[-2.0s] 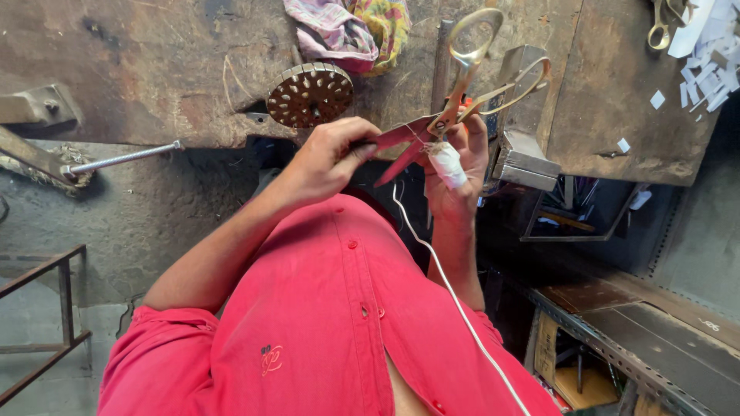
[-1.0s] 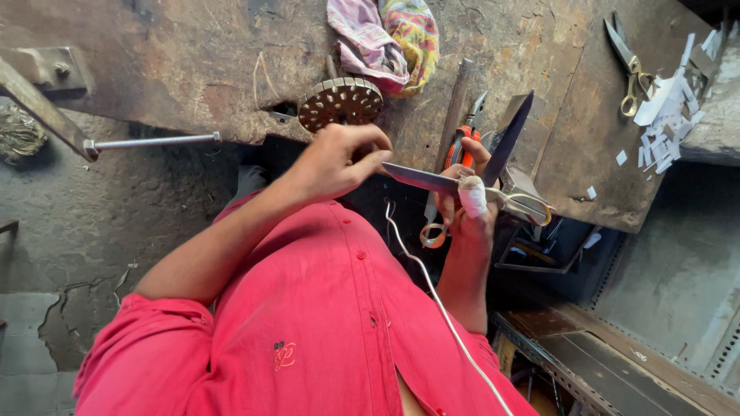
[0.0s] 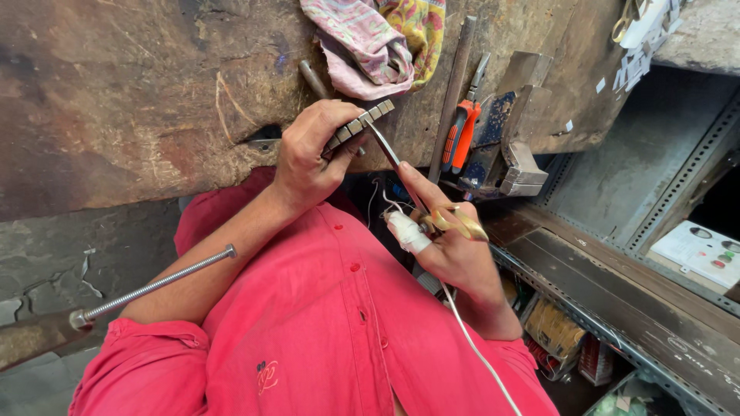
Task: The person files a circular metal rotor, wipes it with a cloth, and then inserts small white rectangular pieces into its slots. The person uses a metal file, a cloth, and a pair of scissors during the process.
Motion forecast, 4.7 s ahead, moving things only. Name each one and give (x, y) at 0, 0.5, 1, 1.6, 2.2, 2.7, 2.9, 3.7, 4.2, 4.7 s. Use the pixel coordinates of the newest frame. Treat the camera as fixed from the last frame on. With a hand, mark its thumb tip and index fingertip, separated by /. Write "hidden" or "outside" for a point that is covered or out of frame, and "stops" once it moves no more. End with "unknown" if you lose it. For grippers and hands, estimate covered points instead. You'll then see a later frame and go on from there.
large brass-handled scissors: (432, 217) (431, 225) (420, 223) (439, 224) (397, 234) (426, 221) (436, 76) (432, 34) stops
slotted circular metal rotor: (358, 126) (360, 127) (362, 128) (354, 129) (341, 128) (338, 126) (326, 122) (304, 117) (296, 118) (288, 113)
small white rectangular piece: (600, 86) (600, 86) (600, 86) (600, 86) (600, 86) (600, 86) (600, 86) (600, 86) (578, 108) (553, 133)
left hand: (361, 136)/(356, 115) (360, 140)/(356, 113) (359, 139)/(357, 112) (364, 135)/(358, 115) (355, 137)/(345, 116) (350, 133)/(346, 113) (340, 127)/(333, 106) (320, 126)/(305, 114) (315, 126)/(300, 114) (305, 124)/(290, 111)
right hand: (390, 223)/(402, 162) (393, 227)/(402, 170) (397, 219)/(400, 163) (409, 223)/(422, 169) (403, 225)/(413, 172) (436, 211)/(458, 165) (439, 107)/(478, 68) (592, 115)/(590, 116) (600, 74)/(617, 72) (534, 155)/(548, 135)

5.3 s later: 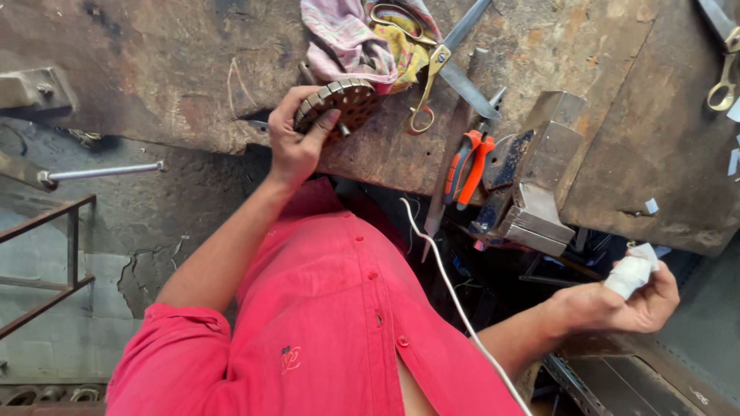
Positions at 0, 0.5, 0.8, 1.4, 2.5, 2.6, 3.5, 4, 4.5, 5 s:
slotted circular metal rotor: (335, 111) (327, 106) (326, 105) (330, 112) (329, 113) (329, 113) (330, 117) (330, 121) (321, 99) (321, 105)
small white rectangular piece: (643, 253) (316, 96) (309, 91) (310, 91) (313, 98) (314, 97) (327, 80) (323, 82) (320, 91) (320, 92)
left hand: (337, 112)/(326, 98) (331, 119)/(320, 99) (328, 122)/(314, 95) (327, 129)/(319, 101) (326, 130)/(314, 103) (327, 129)/(314, 104) (331, 135)/(315, 106) (329, 139)/(314, 110) (319, 133)/(303, 76) (317, 127)/(305, 80)
right hand: (628, 275)/(651, 258) (335, 124)/(337, 107) (325, 118)/(327, 102) (322, 120)/(331, 103) (315, 128)/(326, 113) (318, 128)/(329, 112) (339, 112)/(348, 102) (336, 115)/(344, 105) (332, 123)/(340, 113) (320, 122)/(336, 110)

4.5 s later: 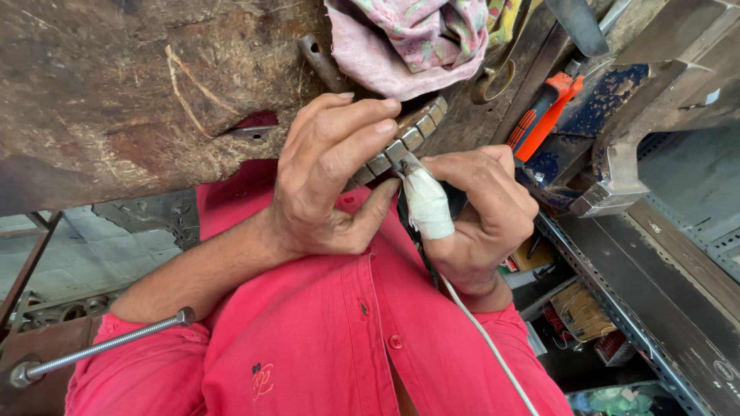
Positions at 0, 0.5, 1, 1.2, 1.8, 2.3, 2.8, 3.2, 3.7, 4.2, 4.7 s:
slotted circular metal rotor: (397, 146) (392, 147) (390, 149) (386, 151) (384, 148) (383, 147) (383, 154) (375, 154) stops
small white rectangular piece: (408, 158) (402, 166) (446, 181) (448, 164) (397, 169) (432, 180) (407, 174) (389, 178) (375, 177) (402, 186) (397, 190)
left hand: (387, 180)/(375, 137) (377, 162)/(376, 134) (378, 160)/(374, 125) (379, 162)/(366, 139) (370, 174)/(355, 151) (374, 167)/(357, 140) (383, 163)/(376, 146) (369, 175)/(355, 155) (364, 187)/(349, 155) (364, 180)/(352, 154) (362, 182)/(351, 158)
right hand: (414, 175)/(429, 164) (398, 180)/(427, 166) (446, 190)/(467, 180) (457, 170)/(474, 167) (393, 178)/(417, 176) (435, 196)/(465, 190) (407, 200)/(435, 184) (389, 205)/(414, 185) (372, 196)/(391, 177) (386, 215)/(426, 195) (386, 214)/(419, 199)

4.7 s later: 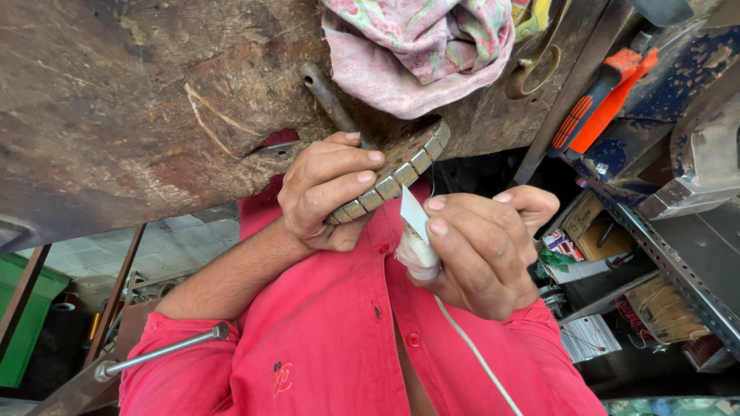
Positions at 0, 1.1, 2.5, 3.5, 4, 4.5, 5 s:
slotted circular metal rotor: (390, 173) (387, 175) (389, 168) (363, 195) (361, 196) (361, 200) (355, 201)
small white rectangular piece: (413, 213) (416, 200) (375, 170) (339, 214) (343, 212) (361, 202) (347, 207)
left hand: (381, 199)/(365, 178) (372, 205)/(356, 182) (412, 186)/(383, 151) (371, 215)/(337, 197) (371, 211)/(347, 193) (392, 209)/(372, 184) (376, 211)/(356, 187)
right hand: (404, 235)/(433, 226) (421, 220)/(437, 205) (410, 192)/(446, 111) (385, 221)/(418, 152) (382, 223)/(416, 155) (380, 224)/(415, 157) (375, 227)/(408, 161)

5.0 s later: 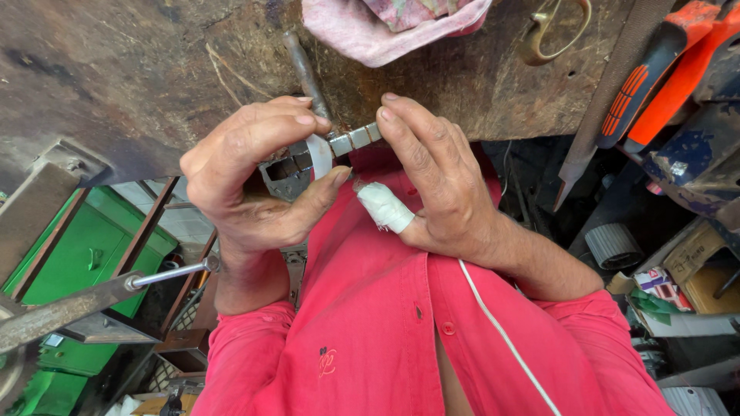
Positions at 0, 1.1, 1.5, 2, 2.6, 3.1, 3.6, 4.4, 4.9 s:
slotted circular metal rotor: (327, 150) (327, 149) (329, 142) (299, 179) (313, 293) (337, 329) (293, 355) (272, 379) (275, 370)
small white rectangular piece: (319, 155) (325, 148) (304, 48) (314, 58) (314, 58) hidden hidden hidden hidden
left hand: (344, 161)/(307, 122) (343, 158)/(310, 121) (337, 138)/(300, 110) (235, 186)/(252, 155) (294, 297)/(304, 291) (330, 335)/(338, 328) (294, 361)/(299, 355) (272, 383)/(277, 381) (273, 377)/(282, 373)
right hand: (366, 193)/(384, 113) (377, 199)/(398, 115) (493, 236)/(568, 172) (521, 256)/(554, 215) (351, 229)/(334, 200) (328, 216)/(327, 207) (201, 308)/(204, 305) (172, 327)/(178, 324) outside

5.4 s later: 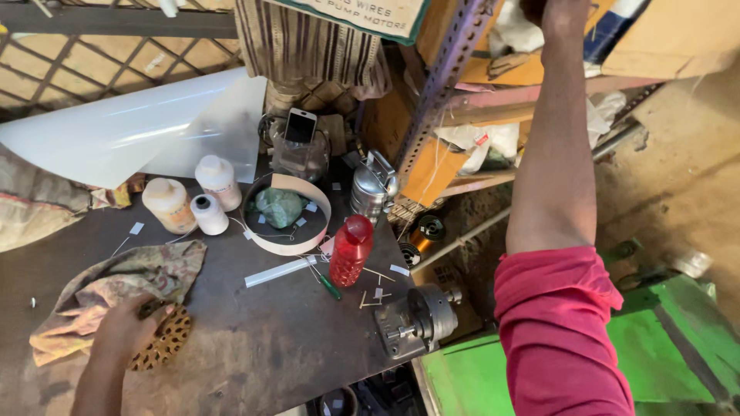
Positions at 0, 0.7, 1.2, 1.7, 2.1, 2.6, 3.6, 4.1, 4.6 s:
slotted circular metal rotor: (160, 336) (157, 336) outside outside outside outside stops
white plastic bag: hidden hidden (2, 339) outside (38, 267) (80, 263) (64, 258) (42, 281) (40, 299)
left hand: (170, 310)/(156, 306) (162, 313)/(152, 309) outside outside outside outside outside outside outside

